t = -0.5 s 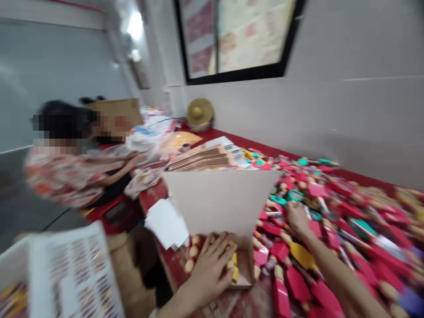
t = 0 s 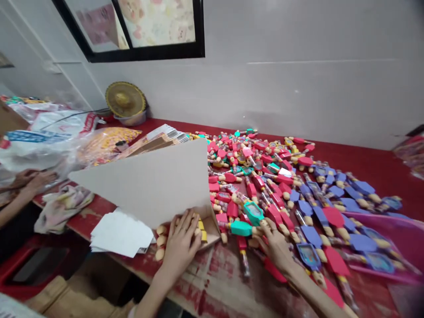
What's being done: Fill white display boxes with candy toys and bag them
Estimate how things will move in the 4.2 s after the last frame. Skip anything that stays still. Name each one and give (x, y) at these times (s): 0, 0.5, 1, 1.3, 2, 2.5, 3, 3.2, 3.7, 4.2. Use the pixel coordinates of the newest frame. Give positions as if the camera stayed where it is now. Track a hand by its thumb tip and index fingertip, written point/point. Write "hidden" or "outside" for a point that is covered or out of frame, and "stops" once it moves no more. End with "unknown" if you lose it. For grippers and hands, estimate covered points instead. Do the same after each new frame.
printed display box with white lid: (176, 201) (178, 198) (178, 194) (176, 194) (178, 194) (178, 194) (176, 196) (174, 197) (183, 194) (182, 196)
green shovel candy toy: (255, 215) (269, 218) (202, 215) (205, 214) (212, 215) (207, 219) (201, 224) stops
green shovel candy toy: hidden (260, 232) (260, 232) (260, 232) (261, 228) (239, 251) (213, 239) (207, 233) stops
green shovel candy toy: (241, 229) (241, 229) (241, 229) (241, 229) (241, 229) (241, 229) (241, 229) (241, 229) (241, 229) (223, 248)
left hand: (196, 232)/(200, 214) (198, 234)/(200, 215) (197, 237)/(202, 224) (198, 229)/(201, 212) (213, 214)/(209, 214) (211, 216)/(209, 215) (201, 238)/(202, 229) (196, 236)/(197, 225) (166, 220)/(155, 212) (165, 221)/(155, 210)
right hand: (259, 232)/(257, 223) (283, 237)/(278, 220) (203, 216)/(209, 211) (205, 217)/(208, 211) (267, 237)/(267, 224) (247, 250)/(240, 239) (225, 238)/(216, 238) (215, 233)/(210, 237) (247, 242)/(246, 225) (236, 256)/(234, 254)

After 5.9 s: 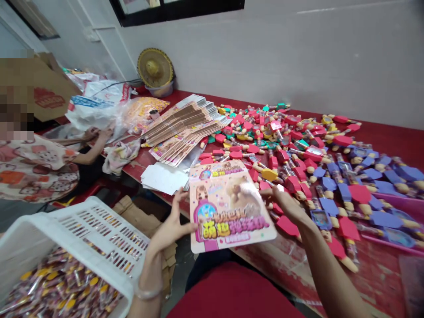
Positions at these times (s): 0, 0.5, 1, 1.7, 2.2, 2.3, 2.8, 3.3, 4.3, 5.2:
printed display box with white lid: (227, 201) (216, 179) (216, 178) (209, 172) (215, 180) (214, 179) (213, 179) (212, 176) (213, 177) (248, 207)
left hand: (195, 218)/(188, 195) (197, 196)/(195, 194) (198, 198)/(198, 195) (175, 141)/(179, 153) (194, 194)/(194, 197) (195, 193)/(194, 196) (195, 195)/(196, 192) (195, 196)/(195, 194) (198, 197)/(197, 198) (251, 232)/(236, 220)
right hand: (261, 195)/(256, 202) (242, 192)/(240, 188) (249, 180)/(246, 171) (280, 118)/(259, 121) (243, 179)/(230, 160) (242, 178)/(226, 163) (237, 181)/(224, 167) (241, 187)/(229, 179) (216, 153)/(216, 138) (216, 174)/(218, 160)

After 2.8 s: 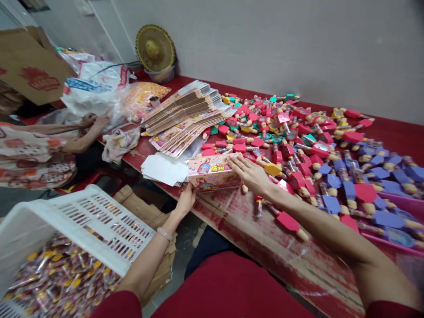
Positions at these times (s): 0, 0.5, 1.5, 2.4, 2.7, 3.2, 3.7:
printed display box with white lid: (215, 172) (215, 170) (215, 170) (251, 202) (260, 197) (268, 199) (255, 208)
left hand: (196, 188)/(197, 185) (196, 188)/(196, 186) (199, 190)/(199, 190) (253, 227)/(238, 214) (211, 182)/(212, 183) (196, 138)/(195, 138) (221, 73)/(201, 89)
right hand: (241, 175)/(227, 161) (244, 181)/(232, 172) (220, 146)/(221, 129) (218, 167)/(221, 152) (219, 186)/(219, 174) (217, 189)/(215, 179) (202, 156)/(221, 126)

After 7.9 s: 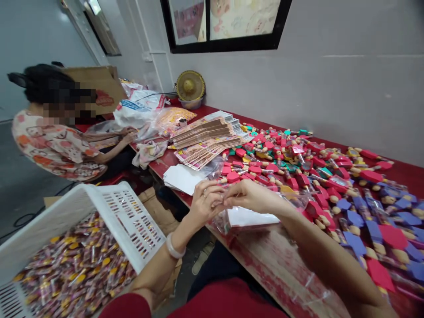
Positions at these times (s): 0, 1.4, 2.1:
clear plastic bag: (242, 216) (255, 207) (259, 218)
left hand: (227, 202)/(223, 200) (220, 184)/(218, 186) (213, 186)/(209, 193)
right hand: (223, 201)/(228, 209) (321, 241)/(318, 236) (308, 213)/(305, 221)

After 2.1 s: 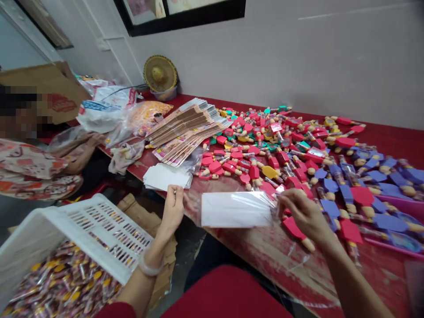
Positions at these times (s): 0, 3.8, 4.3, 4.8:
printed display box with white flaps: hidden (229, 173) (269, 148) (266, 179)
left hand: (184, 186)/(182, 193) (234, 194)/(234, 187) (172, 77)/(187, 78) (194, 174)/(193, 174)

